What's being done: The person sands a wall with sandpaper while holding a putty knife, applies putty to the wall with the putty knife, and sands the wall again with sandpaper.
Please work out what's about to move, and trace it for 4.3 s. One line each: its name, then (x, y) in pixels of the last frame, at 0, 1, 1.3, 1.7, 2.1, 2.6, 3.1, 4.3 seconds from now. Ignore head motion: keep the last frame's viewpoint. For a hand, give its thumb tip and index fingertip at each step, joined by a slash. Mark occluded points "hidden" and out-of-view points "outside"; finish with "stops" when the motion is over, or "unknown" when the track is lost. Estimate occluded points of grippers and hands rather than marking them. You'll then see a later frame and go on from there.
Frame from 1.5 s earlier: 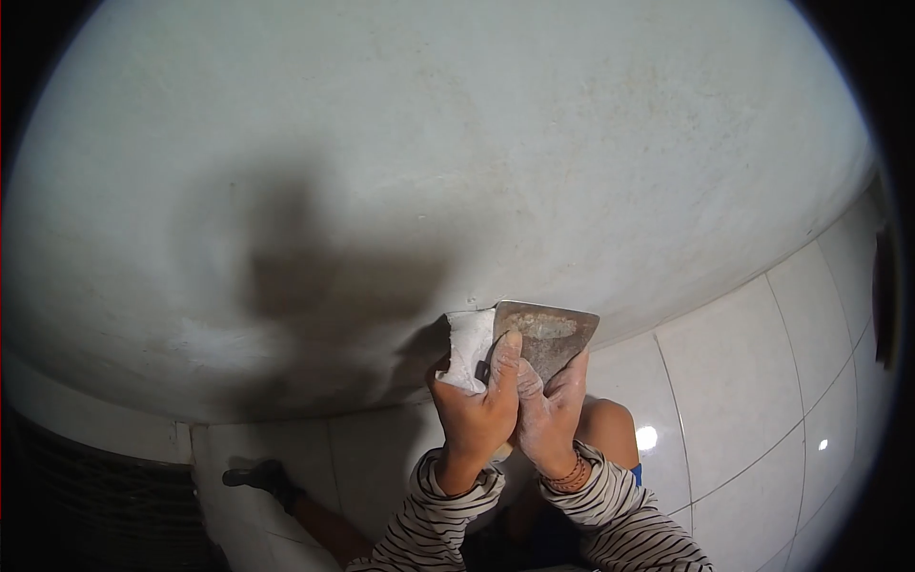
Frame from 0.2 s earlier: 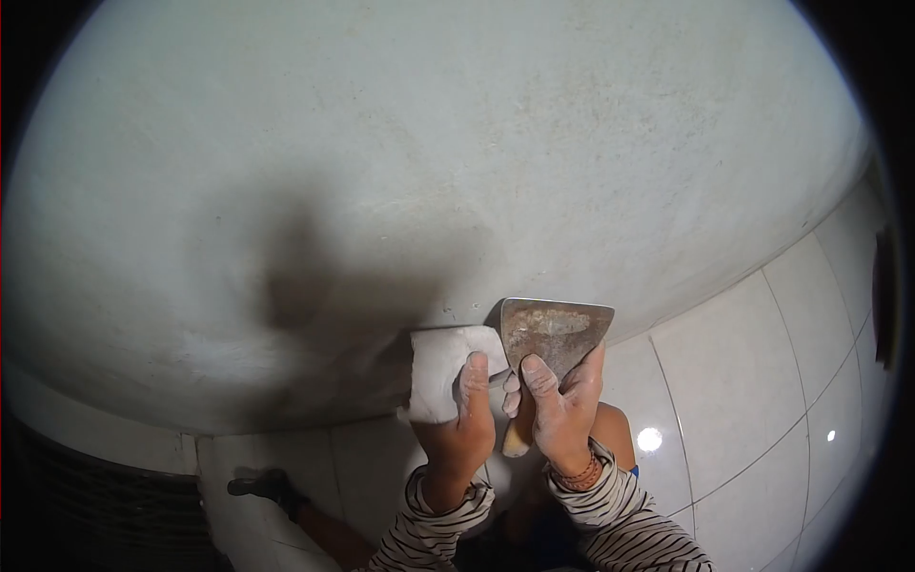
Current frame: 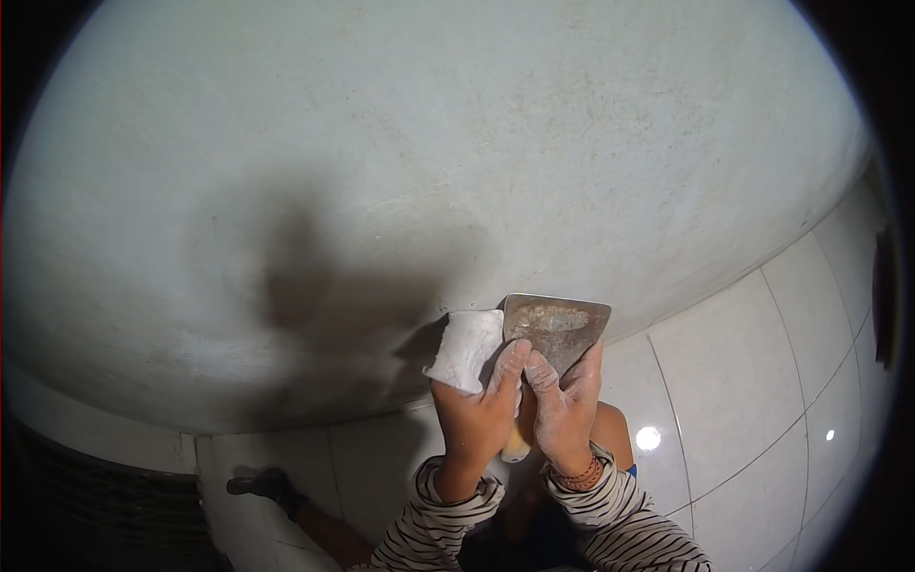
folded white sandpaper: (467, 349) (481, 343) (488, 338) (486, 350) (472, 342) (484, 342) (488, 332) (497, 328)
left hand: (520, 345)/(506, 339) (525, 336)/(515, 325) (522, 337)/(511, 329) (526, 347)/(507, 334) (516, 339)/(501, 325) (527, 328)/(510, 318) (530, 328)/(515, 321) (537, 323)/(523, 320)
right hand: (533, 352)/(564, 317) (523, 355)/(543, 317) (520, 354)/(537, 318) (523, 357)/(547, 320) (516, 354)/(541, 318) (530, 347)/(553, 312) stops

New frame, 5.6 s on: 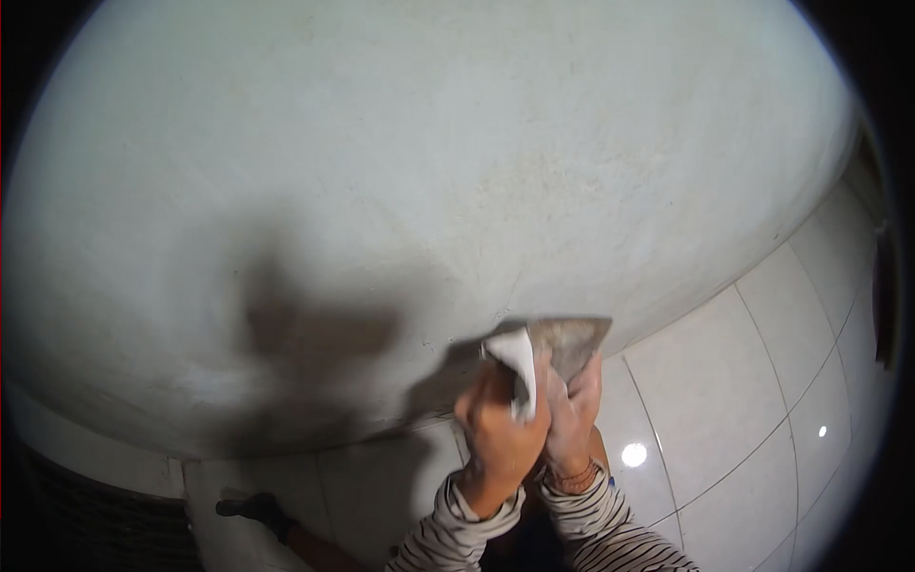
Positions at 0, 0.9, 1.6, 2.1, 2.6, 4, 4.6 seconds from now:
folded white sandpaper: (512, 365) hidden hidden hidden (354, 520) (410, 501) (404, 494)
wooden-handled metal putty knife: (565, 350) (298, 555) (234, 564) (216, 531) (446, 445) (564, 371) (555, 379)
left hand: (538, 360)/(515, 357) (345, 533)/(346, 527) (375, 522)/(381, 529) (377, 529)/(382, 524) (360, 529)/(363, 520) (416, 508)/(418, 497) (407, 503)/(411, 492)
right hand: (536, 371)/(560, 329) outside/(230, 556) outside/(224, 562) (254, 567)/(228, 547) (461, 464)/(456, 433) (568, 384)/(570, 367) (557, 391)/(557, 377)

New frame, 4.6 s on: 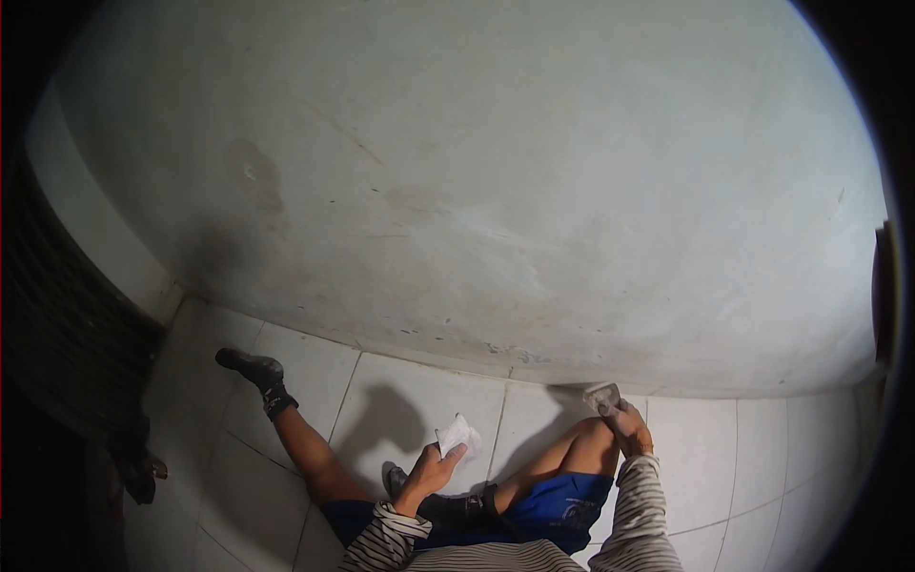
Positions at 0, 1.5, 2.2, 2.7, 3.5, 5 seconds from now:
folded white sandpaper: (457, 436) (307, 214) (340, 303) (365, 325) (390, 349) (328, 333)
wooden-handled metal putty knife: (603, 400) (487, 350) (415, 341) (432, 319) (413, 325) (395, 346)
left hand: (461, 445)/(460, 438) (300, 209)/(305, 204) (332, 302)/(315, 290) (313, 324)/(296, 301) (420, 391)/(390, 328) (341, 333)/(330, 320)
right hand: (603, 409)/(602, 401) (478, 359)/(486, 342) (372, 391)/(409, 309) (415, 340)/(423, 310) (409, 348)/(406, 327) (389, 363)/(391, 349)

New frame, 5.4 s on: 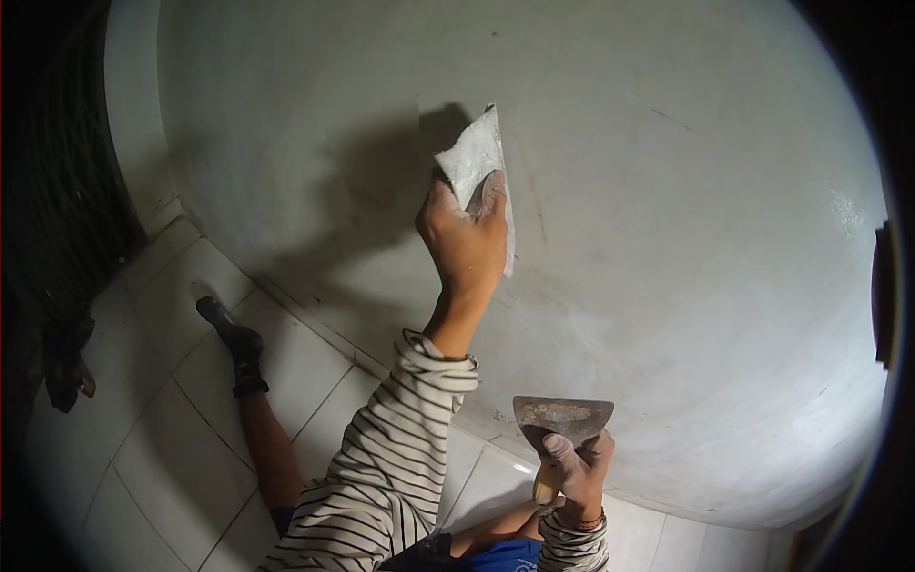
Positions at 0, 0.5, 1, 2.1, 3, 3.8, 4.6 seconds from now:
folded white sandpaper: (478, 164) (506, 170) (494, 188) (514, 186) (526, 197) (460, 146) (501, 184)
wooden-handled metal putty knife: (559, 429) (577, 433) (560, 434) (587, 369) (595, 372) (548, 337) (598, 335)
left hand: (498, 179)/(476, 168) (512, 171)/(490, 193) (495, 183)/(470, 180) (506, 198)/(480, 168) (493, 216)/(486, 176) (481, 184)/(463, 137) (530, 224)/(505, 176)
right hand: (545, 436)/(547, 425) (566, 440)/(565, 432) (553, 437)/(551, 430) (591, 387)/(578, 362) (598, 389)/(590, 366) (520, 374)/(562, 314) (570, 375)/(610, 312)

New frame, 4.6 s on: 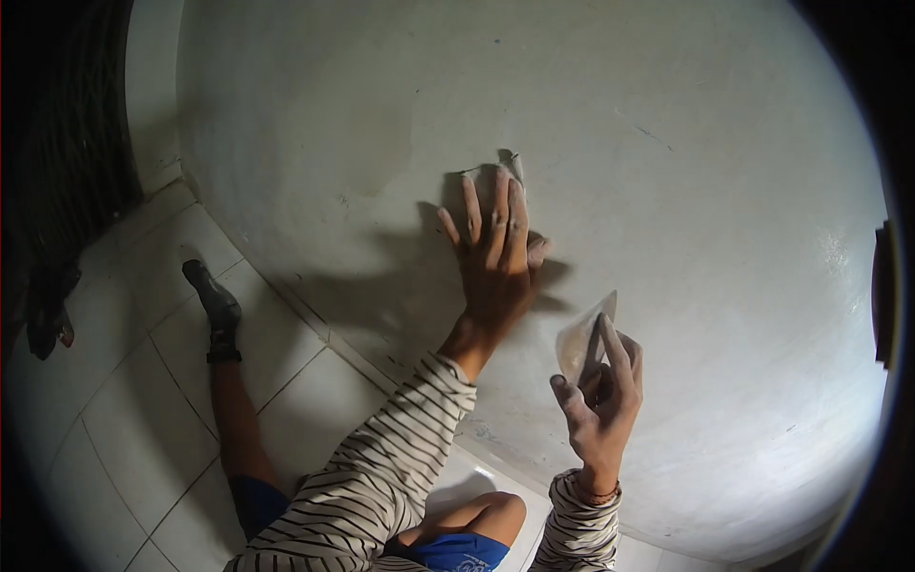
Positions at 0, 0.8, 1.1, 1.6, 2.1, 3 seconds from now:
folded white sandpaper: (509, 183) (513, 179) (504, 196) (497, 113) (501, 224) (520, 191)
wooden-handled metal putty knife: (588, 345) (586, 357) (596, 376) (590, 375) (591, 387) (566, 366)
left hand: (532, 227)/(514, 175) (539, 231)/(513, 174) (534, 247)/(506, 188) (537, 198)/(504, 137) (537, 271)/(502, 217) (545, 265)/(522, 209)
right hand: (556, 381)/(601, 323) (550, 388)/(603, 334) (561, 401)/(615, 350) (555, 399)/(606, 350) (556, 411)/(604, 363) (536, 390)/(593, 339)

